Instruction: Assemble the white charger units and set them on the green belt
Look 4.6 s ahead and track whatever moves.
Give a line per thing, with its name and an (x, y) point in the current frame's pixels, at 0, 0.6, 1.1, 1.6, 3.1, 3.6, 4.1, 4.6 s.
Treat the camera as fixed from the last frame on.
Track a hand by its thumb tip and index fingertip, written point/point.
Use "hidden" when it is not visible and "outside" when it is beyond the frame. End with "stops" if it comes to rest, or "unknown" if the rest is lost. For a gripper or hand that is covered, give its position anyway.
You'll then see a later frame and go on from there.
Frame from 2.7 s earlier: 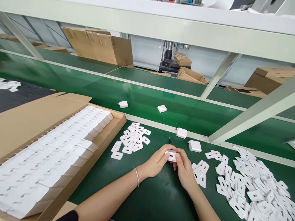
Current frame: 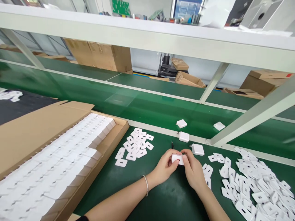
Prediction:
white charger: (177, 160) (171, 147) (172, 151) (175, 159) (110, 125) (110, 122) stops
white charger: (182, 123) (191, 124) (186, 135) (188, 136) stops
left hand: (179, 159)/(181, 155) (167, 143)/(172, 143) (166, 146)/(173, 148) (172, 155)/(181, 155) (113, 125)/(112, 124) (105, 145)/(105, 141) (145, 136)/(145, 132) (193, 144)/(193, 135)
right hand: (183, 153)/(180, 154) (189, 125)/(190, 121) (181, 138)/(180, 136) (177, 157)/(175, 154) (181, 167)/(184, 166) (184, 163)/(186, 163) (188, 165)/(187, 162) (188, 164)/(183, 157)

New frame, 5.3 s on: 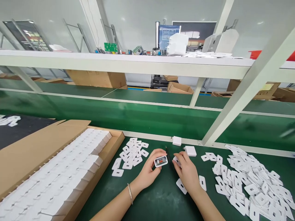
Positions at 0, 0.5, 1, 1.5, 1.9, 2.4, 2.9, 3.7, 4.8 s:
white charger: (161, 161) (160, 163) (160, 166) (157, 161) (157, 163) (157, 162) (160, 164) (160, 167) (160, 166)
black tweezers: (169, 158) (169, 158) (169, 158) (167, 155) (170, 162) (182, 161) (193, 183) (178, 189) (184, 182)
left hand: (162, 164)/(167, 156) (161, 166)/(166, 157) (162, 169)/(168, 161) (158, 163)/(162, 154) (156, 163)/(161, 154) (156, 162)/(162, 154) (159, 166)/(165, 159) (159, 169)/(165, 161) (160, 167)/(166, 161)
right hand: (175, 159)/(173, 155) (178, 161)/(176, 155) (179, 159)/(179, 157) (170, 163)/(166, 158) (170, 163)/(163, 162) (176, 158)/(174, 153) (190, 172)/(184, 171) (173, 183)/(168, 181) (180, 178)/(177, 175)

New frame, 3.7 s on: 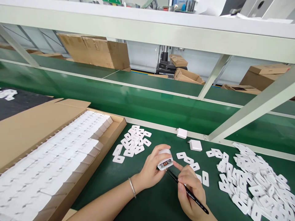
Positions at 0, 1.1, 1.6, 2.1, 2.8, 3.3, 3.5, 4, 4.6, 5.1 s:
white charger: (165, 161) (165, 161) (163, 154) (160, 147) (168, 161) (168, 165) (170, 163) stops
black tweezers: (187, 190) (196, 185) (185, 160) (169, 151) stops
white slotted cover plate: (181, 155) (181, 155) (181, 155) (181, 155) (170, 161) (168, 167) (170, 165) (171, 165) (171, 166) (171, 162)
left hand: (164, 163)/(172, 157) (165, 161)/(172, 157) (161, 155)/(168, 148) (161, 147)/(163, 144) (166, 156)/(171, 157) (166, 165)/(173, 159) (167, 162)/(175, 157) (170, 160)/(177, 159) (170, 161)/(177, 162) (172, 164)/(176, 160)
right hand: (181, 182)/(177, 181) (188, 177)/(187, 175) (183, 161)/(177, 157) (183, 161)/(177, 152) (172, 164)/(168, 157) (174, 161)/(167, 157) (176, 160)/(169, 156) (174, 160)/(169, 158) stops

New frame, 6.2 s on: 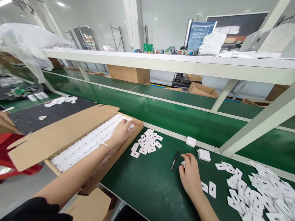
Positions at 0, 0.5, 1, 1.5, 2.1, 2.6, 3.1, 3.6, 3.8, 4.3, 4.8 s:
white charger: (130, 125) (124, 132) (125, 135) stops
white charger: (191, 142) (191, 142) (191, 142) (187, 135) (169, 154) (168, 154) (164, 149) (171, 157) (173, 160) stops
black tweezers: (175, 160) (175, 160) (175, 160) (175, 160) (175, 160) (173, 162) (180, 157) (194, 162) (192, 170) (188, 172) (186, 171)
white slotted cover plate: (184, 164) (186, 163) (187, 164) (191, 162) (188, 156) (185, 157) stops
left hand: (133, 127)/(133, 124) (126, 135)/(125, 134) (172, 139)/(176, 132) (191, 138)/(191, 134) (173, 157)/(175, 148) (170, 155)/(172, 148) (165, 152)/(166, 139) (176, 162)/(173, 151) (177, 165)/(174, 155) (176, 164)/(174, 156) (174, 163)/(174, 155)
right hand: (183, 163)/(181, 156) (186, 163)/(184, 158) (188, 164)/(186, 163) (190, 159)/(188, 159) (190, 155)/(190, 153) (180, 163)/(173, 159) (182, 159)/(179, 158) (197, 166)/(189, 157) (188, 170)/(183, 164) (185, 172)/(180, 168) (183, 172)/(178, 167)

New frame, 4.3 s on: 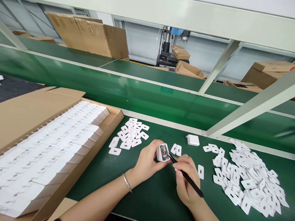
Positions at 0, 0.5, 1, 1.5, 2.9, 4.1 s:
black tweezers: (186, 176) (183, 175) (183, 175) (185, 175) (182, 174) (194, 170)
left hand: (167, 157)/(165, 149) (165, 156)/(164, 148) (166, 157)/(164, 148) (167, 157)/(164, 149) (166, 156)/(168, 148) (162, 163)/(173, 144)
right hand: (178, 169)/(173, 167) (177, 169)/(171, 166) (178, 169)/(171, 165) (180, 170)/(174, 167) (177, 168)/(172, 165) (190, 166)/(186, 160)

